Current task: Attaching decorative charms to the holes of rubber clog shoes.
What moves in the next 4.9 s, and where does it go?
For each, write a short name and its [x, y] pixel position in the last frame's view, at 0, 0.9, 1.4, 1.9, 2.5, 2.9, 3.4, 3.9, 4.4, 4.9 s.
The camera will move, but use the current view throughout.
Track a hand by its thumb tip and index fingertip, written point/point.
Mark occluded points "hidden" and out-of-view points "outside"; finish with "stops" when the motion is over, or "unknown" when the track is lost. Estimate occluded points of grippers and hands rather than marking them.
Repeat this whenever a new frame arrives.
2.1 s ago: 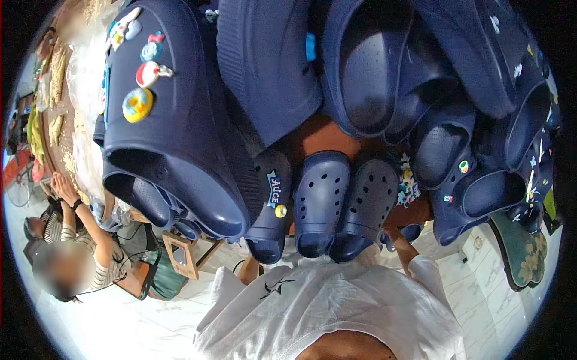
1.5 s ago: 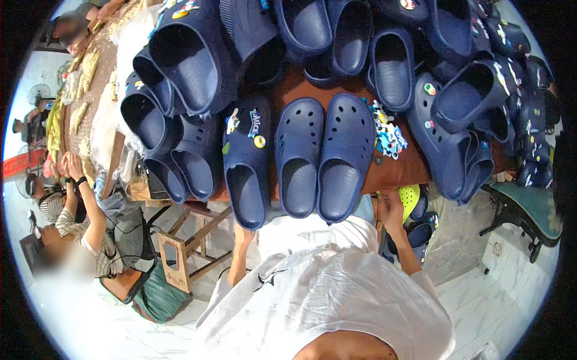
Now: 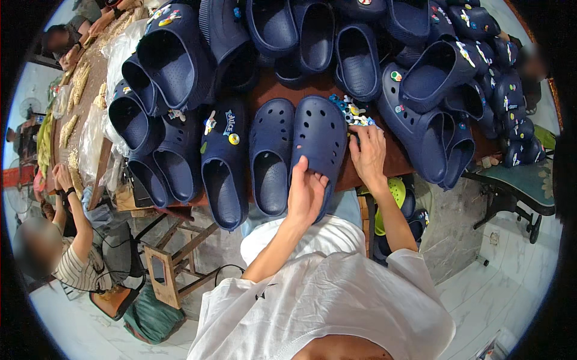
navy rubber clog: [318, 151] [313, 168] stops
yellow heart charm: hidden [353, 143] [335, 177] stops
white daisy charm: hidden hidden hidden hidden hidden hidden [354, 152] [354, 151] [347, 143] [325, 134]
left hand: [301, 156]/[314, 146] [307, 175]/[311, 165] [303, 174]/[320, 174] [305, 177]/[321, 177] [303, 176]/[319, 171] [304, 175]/[320, 170] [301, 177]/[315, 168] [291, 166]/[311, 155] [305, 172]/[311, 151] [308, 175]/[315, 153]
right hand: [354, 138]/[354, 127] [354, 144]/[353, 138] [337, 178]/[334, 170] [335, 174]/[335, 168] [332, 175]/[334, 170] [330, 174]/[333, 170] [336, 180]/[336, 171] [351, 157]/[357, 148] [352, 141]/[348, 138] [329, 131]/[329, 127]

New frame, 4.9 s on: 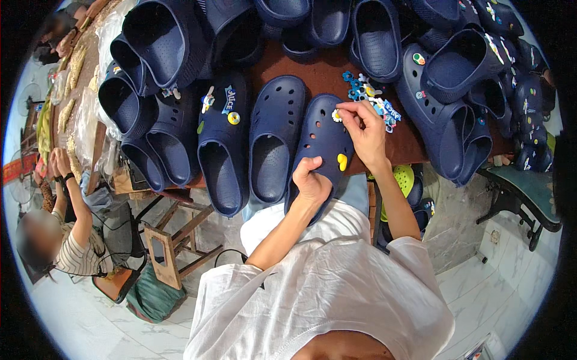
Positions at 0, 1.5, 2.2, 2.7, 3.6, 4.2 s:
yellow heart charm: [343, 162] [342, 162] [342, 165] [340, 171] [335, 173] [337, 177]
white daisy charm: [337, 115] [340, 118] [337, 119] [337, 126] [332, 128] [336, 131]
left hand: [316, 160]/[325, 135] [316, 158]/[324, 134] [318, 169]/[325, 137] [319, 180]/[324, 143] [296, 158]/[311, 145] [301, 163]/[315, 151]
right hand: [342, 113]/[342, 108] [339, 119]/[345, 100] [335, 120]/[331, 97] [334, 126]/[332, 101] [388, 125]/[389, 115] [387, 121]/[385, 116]

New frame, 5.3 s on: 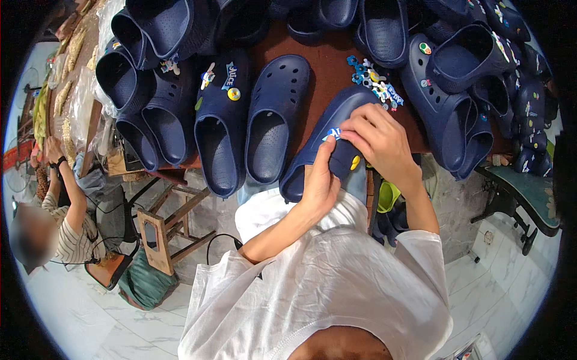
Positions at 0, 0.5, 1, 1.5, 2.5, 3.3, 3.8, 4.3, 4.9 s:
navy rubber clog: [329, 144] [332, 142] [333, 142] [332, 145] [332, 147] [335, 150] [276, 140] [268, 124] [272, 111]
navy rubber clog: [275, 118] [275, 118] [275, 118] [275, 118] [275, 118] [275, 118] [311, 128] [347, 139] [330, 139]
yellow heart charm: [355, 163] [353, 166] [353, 168] [353, 170] [351, 169] [354, 178] [310, 170] [289, 136] [291, 100]
white daisy charm: hidden hidden hidden [369, 130] [368, 130] [369, 129] [302, 95] [278, 80] [280, 59]
blue Alice banner charm: [333, 134] [332, 135] [334, 137] [338, 140] [339, 140] [333, 144] [257, 132] [248, 107] [257, 77]
left hand: [329, 138]/[338, 134] [326, 138]/[335, 136] [330, 141]/[332, 136] [335, 143]/[335, 136] [315, 142]/[335, 139] [336, 179]/[336, 154] [274, 196]/[273, 145] [261, 143]/[268, 122] [265, 94]/[273, 93]
right hand: [348, 134]/[349, 125] [346, 145]/[343, 134] [348, 151]/[339, 134] [359, 137]/[366, 118] [356, 140]/[369, 116] [387, 122]/[387, 108] [303, 151]/[304, 125] [367, 154]/[375, 128] [346, 156]/[360, 130]

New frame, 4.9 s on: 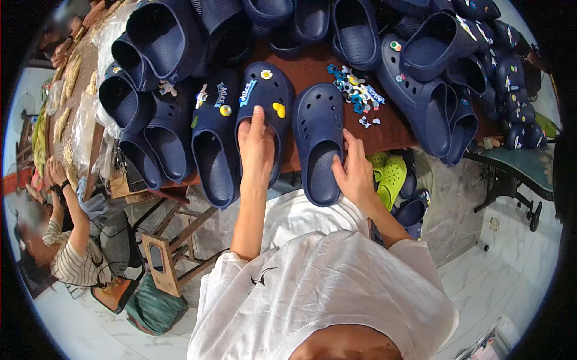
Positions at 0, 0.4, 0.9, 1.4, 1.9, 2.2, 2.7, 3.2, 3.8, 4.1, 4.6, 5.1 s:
navy rubber clog: [319, 142] [321, 138] [321, 133] [319, 142] [317, 149] [316, 151] [317, 151] [316, 151] [314, 153] [311, 156] [309, 164] [308, 166]
white cartoon puppy charm: hidden hidden hidden hidden hidden hidden hidden [347, 87] [356, 93] [330, 125] [329, 130] [333, 131]
left hand: [255, 107]/[263, 106] [299, 170]/[281, 147] [324, 142]/[330, 134] [319, 154]/[328, 148] [316, 158]/[326, 149] [312, 153]/[317, 144] [315, 154]/[314, 145] [317, 154]/[315, 143] [319, 158]/[315, 154] [324, 163]/[316, 158] [333, 170]/[325, 158] [335, 172]/[331, 163]
right hand: [337, 158]/[346, 131] [339, 157]/[349, 132] [359, 131]/[359, 115] [360, 127]/[362, 115] [342, 110]/[337, 94] [355, 113]/[347, 100] [347, 94]/[351, 79] [348, 93]/[350, 81] [363, 92]/[357, 86] [336, 120]/[332, 114] [335, 129]/[331, 121] [339, 132]/[335, 115]

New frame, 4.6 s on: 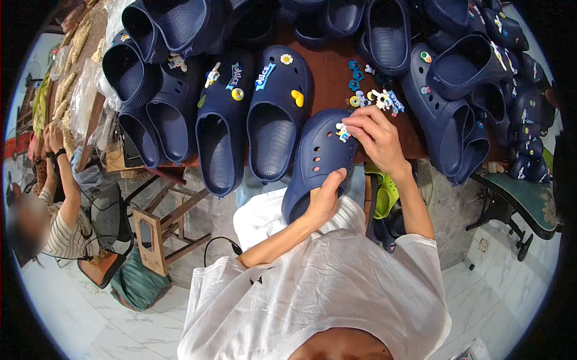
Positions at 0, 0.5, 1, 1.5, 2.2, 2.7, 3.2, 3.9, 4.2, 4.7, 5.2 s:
white cartoon puppy charm: [344, 131] [348, 133] [354, 137] [354, 139] [347, 136] [340, 130] [336, 126] [329, 124] stops
left hand: [341, 172]/[334, 158] [343, 175]/[340, 165] [351, 181]/[347, 182] [353, 185]/[349, 182] [341, 180]/[338, 169] [327, 164]/[327, 153] [322, 162]/[327, 159] [326, 167]/[326, 156] [324, 165]/[330, 155] [320, 164]/[331, 153] [323, 163]/[335, 152]
right hand: [350, 130]/[347, 122] [354, 135]/[352, 116] [357, 140]/[349, 110] [356, 142]/[350, 112] [353, 137]/[352, 122] [355, 127]/[351, 111] [345, 129]/[343, 113] [353, 126]/[351, 111] [393, 116]/[394, 104] [374, 115]/[377, 102] [356, 112]/[366, 104]

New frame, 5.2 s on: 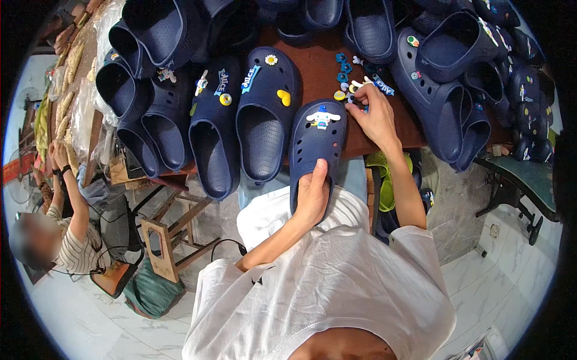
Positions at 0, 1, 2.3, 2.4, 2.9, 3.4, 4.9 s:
navy rubber clog: [316, 153] [318, 153] [320, 150] [319, 151] [318, 151] [315, 152] [322, 164]
small lavender heart charm: [351, 100] [349, 144] [341, 152] [340, 152] [337, 154] [335, 162] hidden
blue flower charm: hidden [369, 115] [369, 115] [369, 115] [369, 115] [367, 114] [342, 163]
left hand: [317, 159]/[330, 148] [332, 167]/[331, 149] [335, 168]/[336, 171] [335, 165]/[336, 167] [300, 165]/[314, 152] [303, 168]/[309, 162] [355, 186]/[352, 168]
right hand: [350, 105]/[358, 96] [355, 143]/[354, 139] [342, 153]/[342, 147] [342, 154]/[342, 145] [358, 143]/[355, 135] [372, 113]/[375, 104] [348, 162]/[347, 153]

